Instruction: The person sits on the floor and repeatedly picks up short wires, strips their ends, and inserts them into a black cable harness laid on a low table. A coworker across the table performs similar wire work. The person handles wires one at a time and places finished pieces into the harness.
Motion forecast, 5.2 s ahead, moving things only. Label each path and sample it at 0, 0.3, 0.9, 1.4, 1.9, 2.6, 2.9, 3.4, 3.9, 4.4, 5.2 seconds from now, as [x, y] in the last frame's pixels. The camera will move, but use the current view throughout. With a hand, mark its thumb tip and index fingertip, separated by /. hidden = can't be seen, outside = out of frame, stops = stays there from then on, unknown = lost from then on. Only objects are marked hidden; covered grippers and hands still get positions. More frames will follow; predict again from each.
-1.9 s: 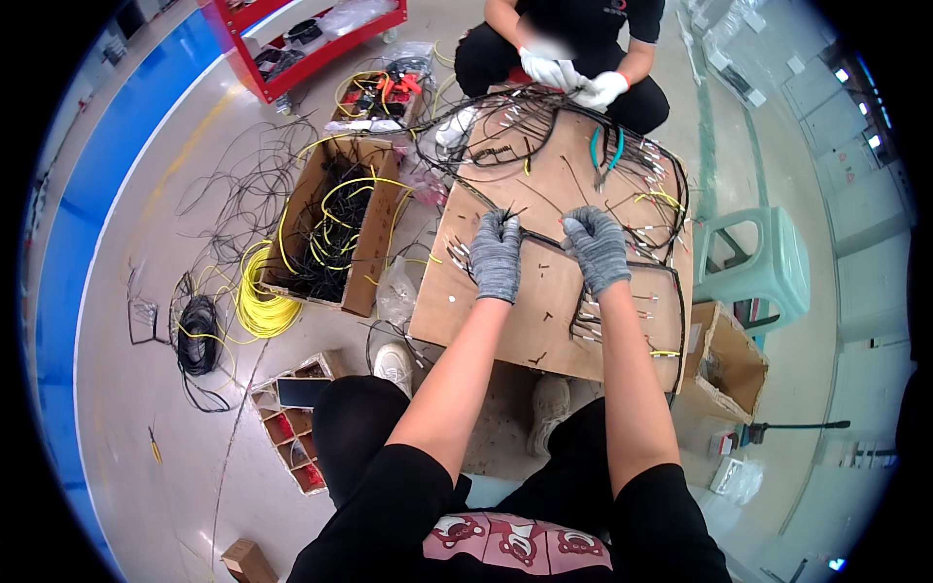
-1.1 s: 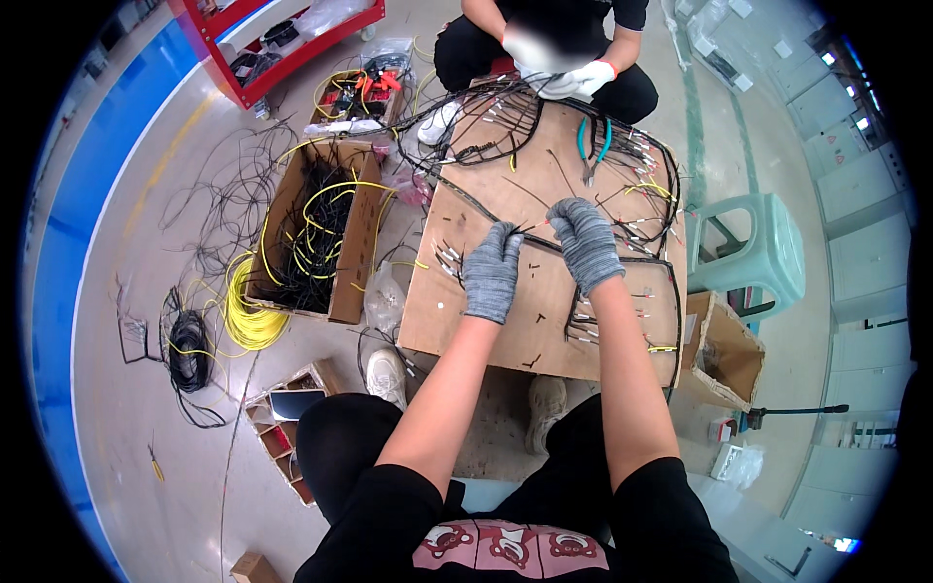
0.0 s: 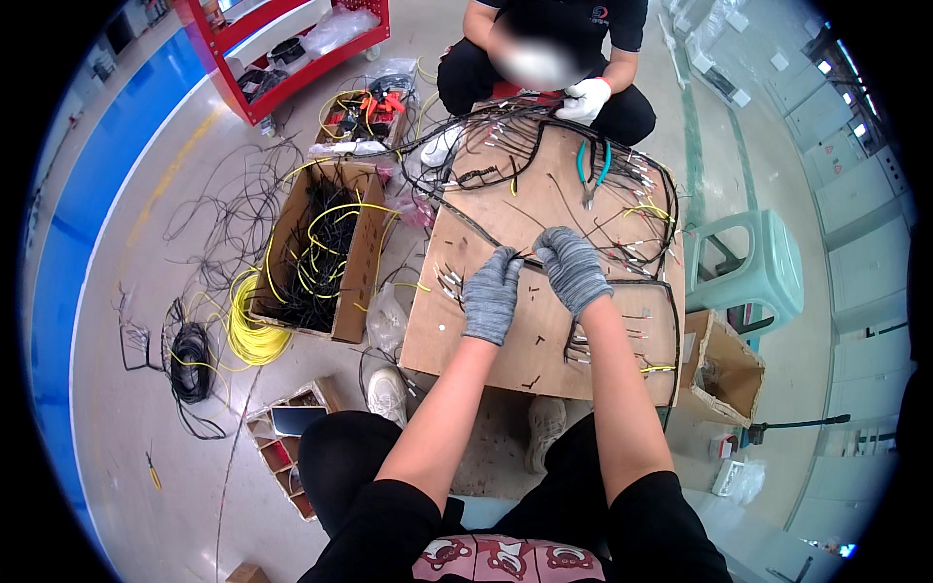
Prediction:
black cable harness: [534, 264] [534, 264] [581, 281] [585, 283] [529, 261] [525, 263] [525, 264] [526, 262] [520, 261] [524, 262] [512, 262]
left hand: [516, 261]/[508, 251] [496, 257]/[474, 234] [512, 271]/[526, 277] [512, 266]/[532, 266] [476, 256]/[460, 244] [504, 263]/[498, 258] [509, 262]/[501, 257] [511, 261]/[503, 257] [503, 258]/[492, 249] [502, 267]/[520, 268] [488, 263]/[506, 266]
right hand: [543, 247]/[543, 242] [557, 244]/[555, 240] [528, 304]/[524, 286] [533, 288]/[534, 282] [543, 258]/[543, 259] [534, 252]/[534, 252] [536, 251]/[537, 250] [538, 249]/[538, 249] [531, 252]/[530, 246] [521, 297]/[517, 281] [511, 287]/[513, 275]

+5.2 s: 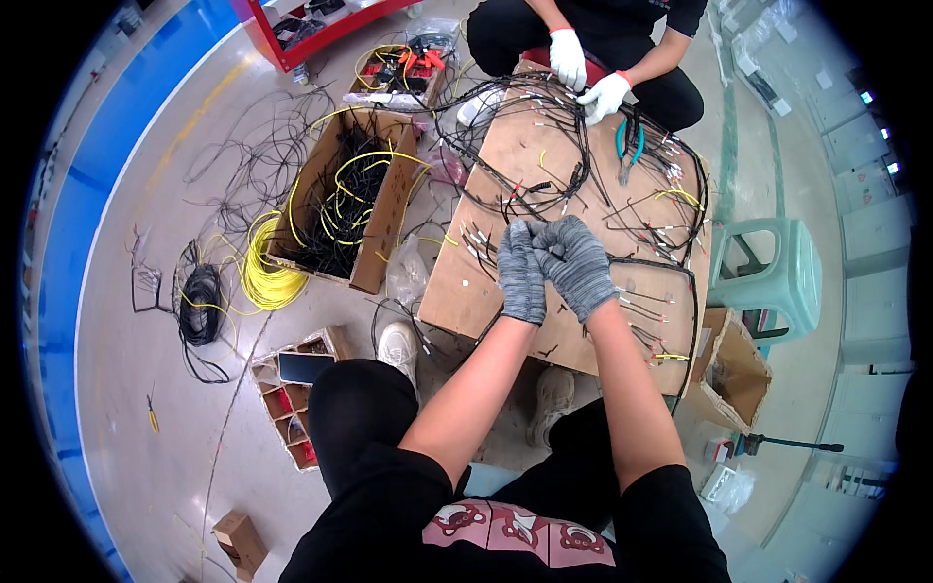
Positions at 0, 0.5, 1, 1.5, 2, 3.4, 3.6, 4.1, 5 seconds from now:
black cable harness: [542, 226] [551, 229] [566, 236] [567, 235] [560, 232] [574, 236] [570, 232] [571, 235] [558, 229]
left hand: [519, 223]/[537, 228] [499, 220]/[495, 214] [546, 237]/[540, 231] [556, 241]/[551, 234] [542, 239]/[539, 231] [486, 289]/[496, 287] [484, 294]/[490, 289] [489, 294]/[487, 292] [544, 233]/[539, 227]
right hand: [539, 250]/[543, 238] [572, 227]/[571, 219] [580, 227]/[581, 223] [582, 233]/[581, 228] [576, 242]/[580, 231] [534, 277]/[537, 273] [520, 272]/[524, 267] [528, 272]/[531, 266] [576, 224]/[574, 222]

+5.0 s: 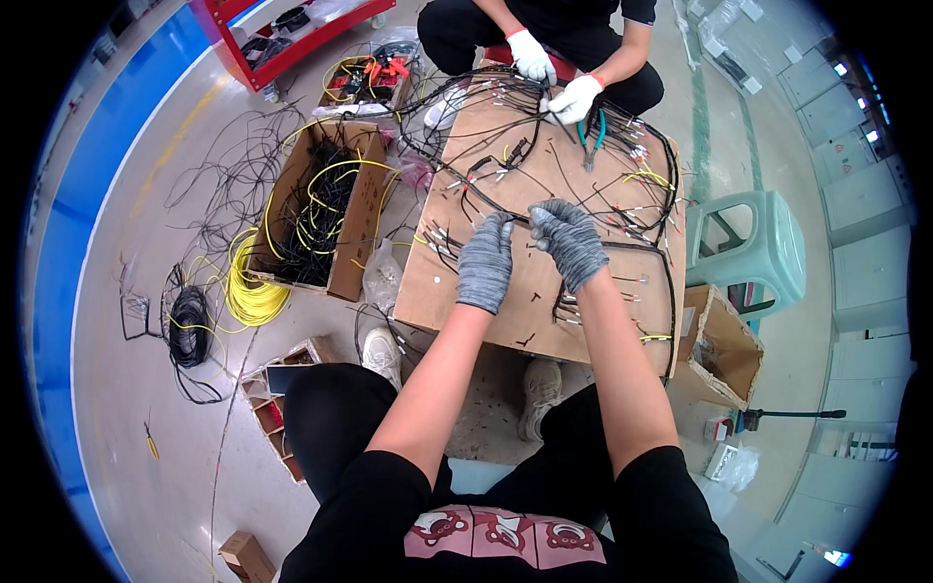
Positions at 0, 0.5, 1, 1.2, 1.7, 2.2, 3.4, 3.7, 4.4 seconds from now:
black cable harness: [523, 220] [528, 222] [521, 220] [526, 221] [526, 221] [535, 225] [538, 230] [576, 232] [529, 223]
left hand: [507, 223]/[502, 219] [514, 227]/[508, 223] [497, 224]/[488, 209] [481, 236]/[462, 216] [415, 268]/[423, 264] [436, 242]/[441, 243] [482, 242]/[480, 239] [501, 242]/[497, 238] [509, 248]/[501, 248]
right hand: [538, 212]/[535, 210] [540, 212]/[537, 211] [546, 219]/[542, 210] [566, 225]/[560, 210] [586, 223]/[575, 218] [509, 277]/[496, 259] [492, 291]/[485, 261] [515, 255]/[509, 257] [541, 231]/[540, 229]

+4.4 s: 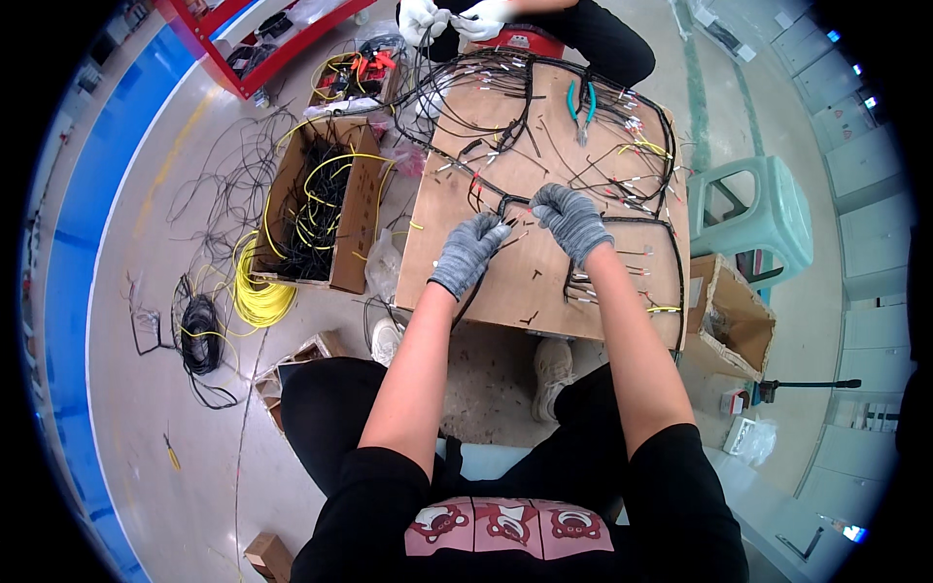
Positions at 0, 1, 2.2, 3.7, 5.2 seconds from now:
black cable harness: [525, 201] [519, 202] [505, 203] [514, 202] [513, 203]
left hand: [507, 228]/[500, 229] [505, 232]/[498, 231] [428, 237]/[438, 230] [443, 214]/[446, 211] [512, 227]/[503, 230]
right hand: [538, 209]/[538, 207] [537, 215]/[532, 212] [497, 227]/[497, 225] [523, 214]/[515, 210] [528, 211]/[530, 204]

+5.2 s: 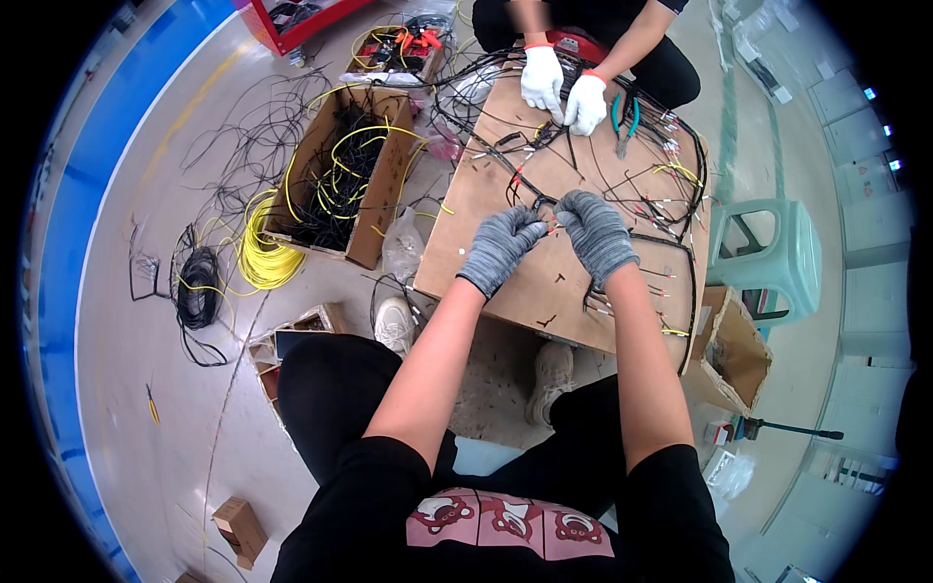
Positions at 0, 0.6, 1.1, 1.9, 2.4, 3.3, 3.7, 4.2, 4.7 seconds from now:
black cable harness: [553, 203] [545, 200] [573, 213] [573, 213] [550, 199] [549, 200] [549, 201] [548, 198] [587, 219]
left hand: [545, 226]/[534, 228] [527, 220]/[525, 217] [434, 220]/[455, 219] [451, 215]/[462, 216] [492, 212]/[490, 215] [526, 230]/[527, 233] [529, 230]/[528, 232] [477, 214]/[482, 216] [464, 232]/[487, 237]
right hand: [562, 213]/[565, 207] [547, 208]/[550, 204] [510, 238]/[509, 231] [511, 233]/[513, 230] [553, 208]/[551, 205] [550, 209]/[547, 209] [543, 218]/[541, 218] [549, 204]/[544, 201] [491, 260]/[486, 249]

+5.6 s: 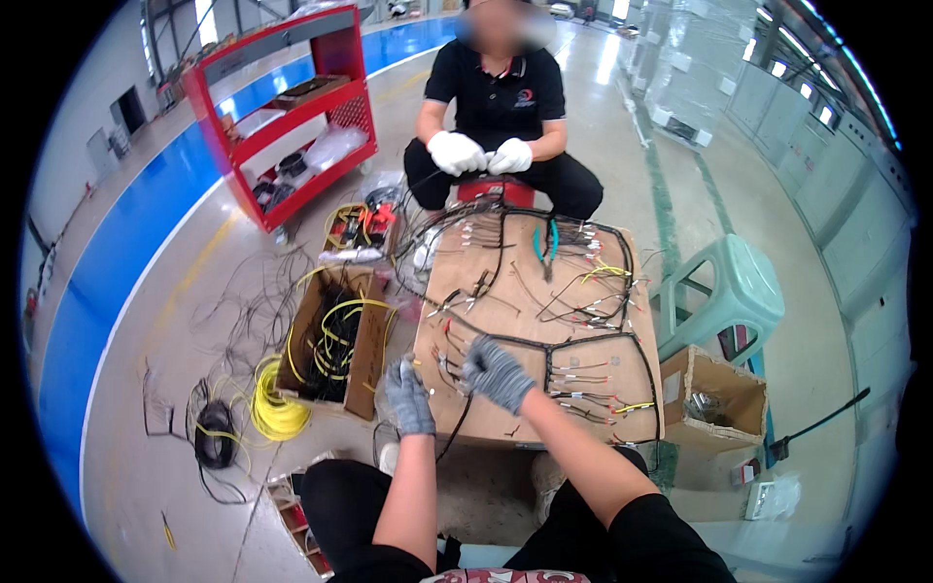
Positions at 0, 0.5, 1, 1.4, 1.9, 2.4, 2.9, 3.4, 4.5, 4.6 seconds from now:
black cable harness: [518, 341] [497, 337] [485, 337] [486, 338] [485, 337] [485, 337] [484, 338] [517, 345] stops
left hand: [418, 358]/[423, 354] [445, 355]/[444, 353] [476, 357]/[475, 354] [483, 357]/[480, 357] [488, 358]/[482, 359] [489, 357]/[483, 358] [482, 355]/[480, 355] [424, 378]/[436, 380] [431, 381]/[435, 384] [433, 382]/[431, 378]
right hand: [476, 359]/[477, 356] [516, 334]/[509, 331] [494, 337]/[490, 337] [497, 338]/[494, 340] [501, 336]/[499, 339] [498, 344]/[500, 344] [503, 339]/[500, 339] [480, 376]/[476, 372] [480, 366]/[482, 363] [492, 357]/[490, 354]

